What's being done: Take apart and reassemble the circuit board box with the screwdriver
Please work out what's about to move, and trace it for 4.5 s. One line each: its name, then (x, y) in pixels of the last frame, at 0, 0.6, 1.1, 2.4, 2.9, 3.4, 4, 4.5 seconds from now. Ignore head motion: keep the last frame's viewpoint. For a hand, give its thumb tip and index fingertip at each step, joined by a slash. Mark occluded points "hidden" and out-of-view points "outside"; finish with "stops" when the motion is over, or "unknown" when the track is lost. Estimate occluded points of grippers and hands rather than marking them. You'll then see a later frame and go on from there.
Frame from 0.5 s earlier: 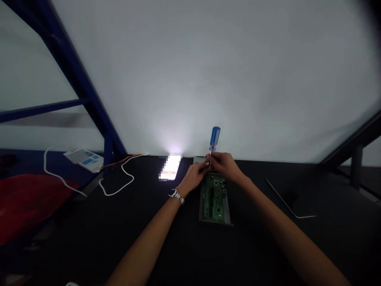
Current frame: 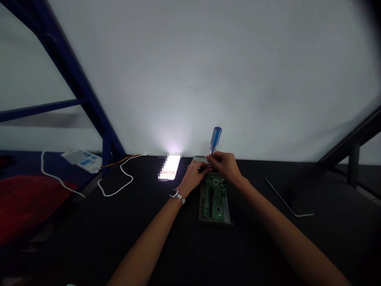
blue-handled screwdriver: (214, 148) (214, 147) (211, 148) (215, 147) (215, 147) (214, 148) (214, 147) (228, 147)
left hand: (211, 170)/(211, 168) (211, 169)/(210, 169) (209, 169)/(209, 168) (210, 169)/(210, 168) (208, 170)/(209, 168) (209, 170)/(210, 169) (209, 170)/(209, 169) (199, 172)/(200, 171)
right hand: (207, 157)/(209, 162) (208, 158)/(212, 163) (207, 160)/(208, 158) (208, 160)/(210, 162) (207, 160)/(208, 159) (208, 161)/(207, 157) (208, 162)/(208, 162) (216, 161)/(215, 162)

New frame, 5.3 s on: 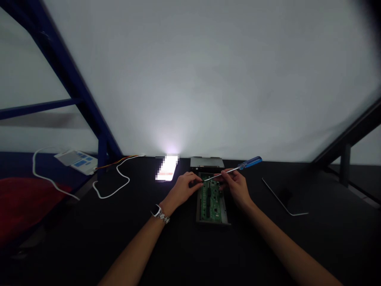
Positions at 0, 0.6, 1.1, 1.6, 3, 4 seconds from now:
blue-handled screwdriver: (235, 168) (233, 171) (231, 171) (232, 171) (232, 172) (243, 166)
left hand: (203, 185)/(204, 184) (200, 179)/(204, 179) (201, 181)/(201, 181) (195, 176)/(199, 175) (194, 177)/(198, 176) (200, 170)/(203, 170)
right hand: (224, 172)/(224, 173) (222, 173)/(223, 174) (220, 174)/(222, 175) (222, 174)/(223, 175) (221, 174)/(222, 176) (231, 168)/(232, 169)

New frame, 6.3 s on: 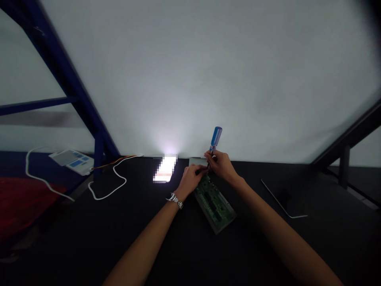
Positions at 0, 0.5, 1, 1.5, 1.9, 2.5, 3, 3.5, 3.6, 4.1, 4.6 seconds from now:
right hand: (206, 155)/(206, 159) (205, 157)/(204, 156) (207, 151)/(212, 154) (208, 152)/(212, 157) (208, 151)/(212, 155) (207, 157)/(209, 161) (207, 156)/(209, 161) (207, 158)/(206, 157) (206, 157)/(207, 158) (207, 159)/(205, 159) (207, 157)/(206, 161)

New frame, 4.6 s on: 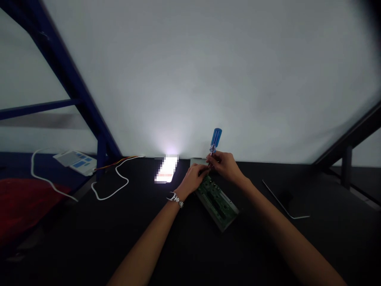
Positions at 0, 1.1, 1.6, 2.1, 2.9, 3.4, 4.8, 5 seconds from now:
blue-handled screwdriver: (213, 149) (213, 150) (211, 148) (212, 149) (213, 149) (213, 149) (232, 164) (237, 168)
left hand: (209, 171)/(211, 170) (210, 171)/(210, 170) (210, 170)/(208, 172) (209, 171)/(209, 170) (209, 172)/(210, 169) (209, 172)/(211, 169) (200, 185)/(200, 181) (201, 187)/(202, 184)
right hand: (208, 158)/(207, 161) (208, 157)/(211, 163) (207, 158)/(209, 162) (208, 160)/(209, 160) (208, 160)/(208, 164) (208, 161)/(209, 164) (222, 169)/(222, 169) (225, 172)/(226, 171)

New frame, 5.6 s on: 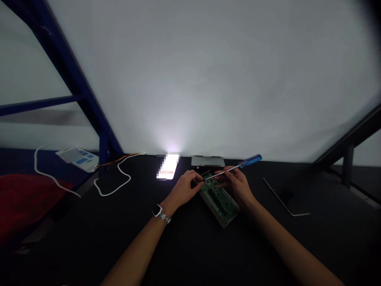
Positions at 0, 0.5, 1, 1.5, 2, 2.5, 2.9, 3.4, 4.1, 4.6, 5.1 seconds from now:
blue-handled screwdriver: (236, 167) (239, 166) (237, 167) (237, 168) (237, 168) (244, 164) (246, 163) (247, 162) (242, 162) (215, 142) (211, 146)
left hand: (202, 183)/(204, 182) (200, 178)/(201, 179) (196, 166)/(197, 165) (194, 170)/(196, 170) (193, 172)/(196, 172) (219, 200)/(218, 193) (218, 204)/(213, 196) (218, 190)/(211, 197) (202, 172)/(209, 173) (206, 170)/(211, 166) (207, 169)/(208, 167)
right hand: (225, 171)/(226, 170) (228, 169)/(230, 169) (227, 170)/(229, 170) (227, 170)/(229, 170) (227, 171)/(228, 171) (233, 166)/(235, 166) (234, 165)/(236, 166) (233, 165)/(235, 165) (228, 167)/(230, 167) (208, 153)/(209, 149) (206, 156)/(204, 148)

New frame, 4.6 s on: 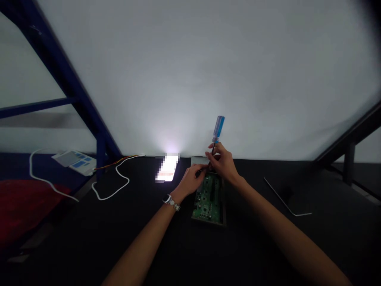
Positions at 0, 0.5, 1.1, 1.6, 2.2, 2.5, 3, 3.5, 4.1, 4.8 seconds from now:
open metal box with green circuit board: (210, 199) (210, 199) (210, 199) (210, 199) (210, 199) (210, 199) (211, 201) (210, 202) (203, 202) (202, 202)
left hand: (206, 170)/(211, 167) (206, 169)/(208, 168) (206, 169)/(207, 168) (206, 170)/(207, 169) (207, 169)/(209, 166) (207, 169)/(209, 167) (204, 173)/(210, 176) (203, 174)/(212, 175) (208, 169)/(212, 166) (210, 169)/(209, 169)
right hand: (208, 154)/(209, 149) (206, 157)/(203, 149) (207, 157)/(204, 148) (207, 158)/(203, 149) (208, 153)/(212, 152) (209, 149)/(213, 150) (211, 151)/(215, 153) (211, 152)/(214, 155) (211, 153)/(210, 154) (208, 157)/(209, 159)

